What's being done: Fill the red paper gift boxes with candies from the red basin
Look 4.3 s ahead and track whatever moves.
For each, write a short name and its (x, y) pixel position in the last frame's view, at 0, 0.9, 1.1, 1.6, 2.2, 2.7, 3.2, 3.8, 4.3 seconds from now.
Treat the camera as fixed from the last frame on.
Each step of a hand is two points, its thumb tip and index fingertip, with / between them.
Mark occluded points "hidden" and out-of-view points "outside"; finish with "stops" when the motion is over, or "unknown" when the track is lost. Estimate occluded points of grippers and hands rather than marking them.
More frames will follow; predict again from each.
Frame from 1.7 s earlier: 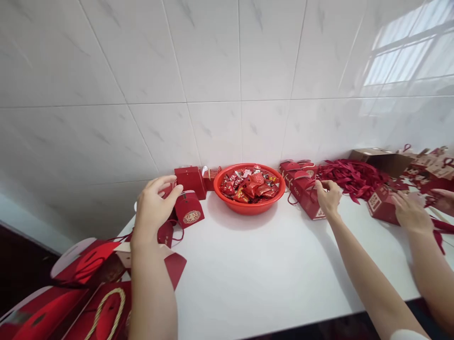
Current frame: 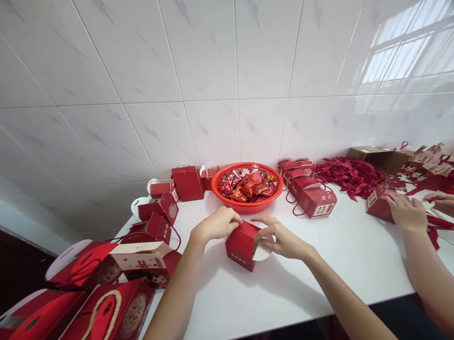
red gift box with round gold emblem: (245, 246) (255, 237) (257, 233) stops
left hand: (237, 226)/(239, 237) (248, 257)/(262, 218) (250, 210)/(254, 198) (235, 188)/(241, 181) (243, 186)/(244, 180) (255, 200)/(260, 188) (248, 182)/(249, 175) (251, 202)/(256, 201) (256, 171)/(253, 175)
right hand: (259, 241)/(251, 246) (267, 216)/(263, 218) (269, 201)/(266, 203) (253, 185)/(258, 186) (263, 168)/(264, 170) (267, 167)/(267, 168) (269, 166)/(270, 168) (271, 168)/(272, 170) (263, 175)/(263, 174)

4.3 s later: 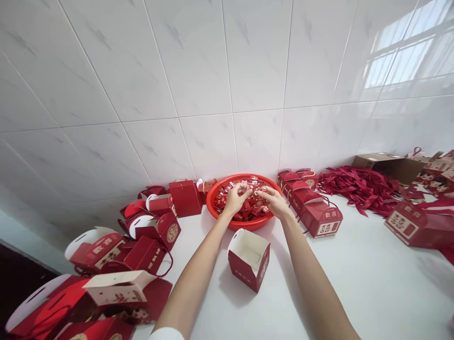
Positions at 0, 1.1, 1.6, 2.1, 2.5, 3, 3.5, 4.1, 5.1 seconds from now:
red gift box with round gold emblem: (249, 260) (249, 260) (249, 260) (249, 260) (249, 260) (249, 260) (249, 260) (255, 270) (254, 264)
handful of red patterned candy packets: (262, 194) (267, 190) (259, 207) (252, 223) (250, 237) (256, 265) (256, 265) hidden hidden
red wrapped candy: hidden (244, 191) (243, 259) hidden hidden hidden hidden hidden hidden
left hand: (251, 187)/(249, 190) (252, 188)/(249, 197) (249, 232)/(251, 227) (237, 254)/(239, 244) (231, 252)/(245, 245) (236, 262)/(248, 237) (248, 274)/(254, 239) (255, 264)/(243, 260) (250, 252)/(255, 238)
right hand: (258, 192)/(259, 190) (269, 184)/(271, 179) (258, 205)/(253, 196) (249, 231)/(249, 233) (241, 235)/(242, 238) (257, 233)/(252, 225) (270, 276)/(267, 245) (264, 260)/(261, 243) (256, 266)/(258, 246)

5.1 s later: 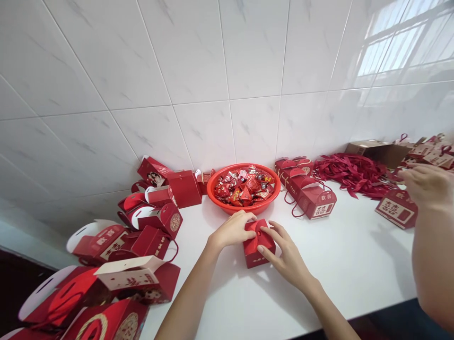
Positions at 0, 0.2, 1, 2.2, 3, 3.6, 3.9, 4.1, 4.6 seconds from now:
red gift box with round gold emblem: (258, 244) (264, 243) (327, 222) (332, 219) (338, 221) stops
red gift box with cord handles and cream panel: hidden hidden hidden (160, 193) (158, 192) (212, 205) (256, 239) (251, 239) (250, 241)
left hand: (253, 234)/(257, 222) (262, 234)/(263, 224) (252, 213)/(252, 206) (244, 215)/(246, 207) (179, 197)/(183, 189) (207, 187)/(212, 186) (246, 214)/(250, 219) (246, 223)/(251, 231) (239, 237)/(247, 229)
right hand: (260, 246)/(259, 228) (256, 254)/(262, 229) (325, 220)/(332, 206) (323, 213)/(342, 202) (303, 213)/(309, 201) (286, 213)/(288, 203) (272, 209)/(270, 214) (263, 227)/(263, 236) (263, 243)/(256, 215)

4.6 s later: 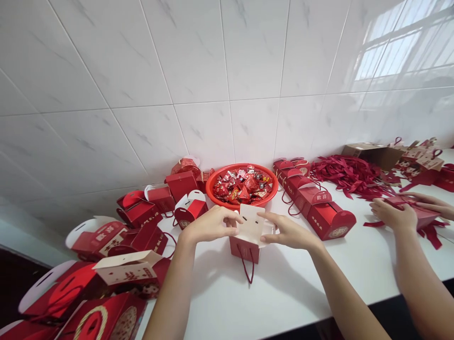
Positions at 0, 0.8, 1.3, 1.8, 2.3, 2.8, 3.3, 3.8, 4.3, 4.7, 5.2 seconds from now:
left hand: (237, 234)/(244, 227) (237, 243)/(247, 221) (239, 199)/(242, 194) (239, 206)/(242, 192) (235, 195)/(240, 181) (245, 197)/(245, 190) (238, 186)/(238, 192) (226, 184)/(229, 177) (231, 187)/(235, 186) (239, 191)/(243, 191) (251, 200)/(254, 200)
right hand: (260, 240)/(253, 214) (267, 257)/(262, 219) (267, 199)/(265, 191) (257, 201)/(249, 191) (257, 183)/(252, 184) (262, 177)/(261, 172) (261, 172)/(260, 170) (257, 189)/(255, 187) (249, 196)/(250, 195) (255, 182)/(252, 181) (258, 181)/(253, 178)

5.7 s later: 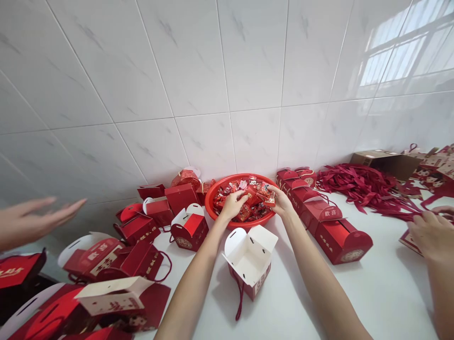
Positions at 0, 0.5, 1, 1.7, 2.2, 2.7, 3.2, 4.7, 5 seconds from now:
red gift box with cord handles and cream panel: (249, 261) (249, 261) (249, 261) (250, 264) (249, 263) (248, 267) (243, 275) (270, 248) (321, 160)
handful of red and gold candy packets: (267, 196) (268, 195) (270, 200) (265, 224) (248, 272) (248, 272) hidden hidden hidden
red candy packet: (243, 195) (239, 194) (245, 239) (247, 265) hidden hidden hidden hidden hidden
left hand: (247, 196)/(249, 192) (244, 198)/(245, 190) (241, 235)/(248, 229) (230, 258)/(237, 236) (229, 261)/(239, 236) (235, 271)/(241, 243) (237, 262)/(239, 247) (253, 240)/(254, 226) (248, 229)/(249, 219)
right hand: (265, 187)/(261, 187) (263, 184)/(262, 184) (260, 191)/(258, 191) (242, 216)/(249, 218) (246, 220)/(247, 220) (265, 252)/(265, 247) (254, 287)/(245, 267) (278, 240)/(277, 209) (319, 162)/(329, 143)

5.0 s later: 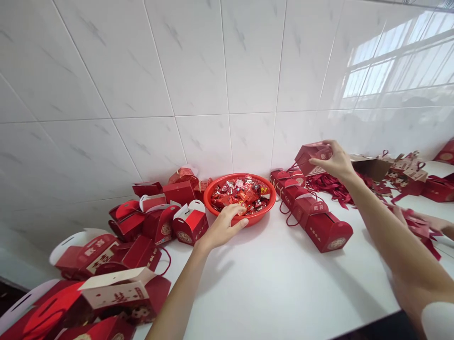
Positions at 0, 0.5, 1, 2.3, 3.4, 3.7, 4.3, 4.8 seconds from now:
red gift box with cord handles and cream panel: (313, 158) (298, 177) (307, 183) stops
small red gift box with white-lined flaps: (190, 224) (190, 224) (190, 224) (233, 255) (236, 257) (237, 252) stops
left hand: (248, 220)/(248, 213) (247, 228)/(248, 216) (247, 231)/(249, 215) (238, 241)/(238, 255) (240, 269)/(250, 235) (234, 215)/(239, 216) (236, 219)/(234, 218) (241, 219)/(244, 210)
right hand: (310, 162)/(318, 146) (300, 184)/(301, 177) (291, 166)/(298, 160) (244, 227)/(241, 223) (253, 206)/(251, 203) (239, 210)/(239, 204) (239, 210)/(247, 206) (247, 192)/(248, 188)

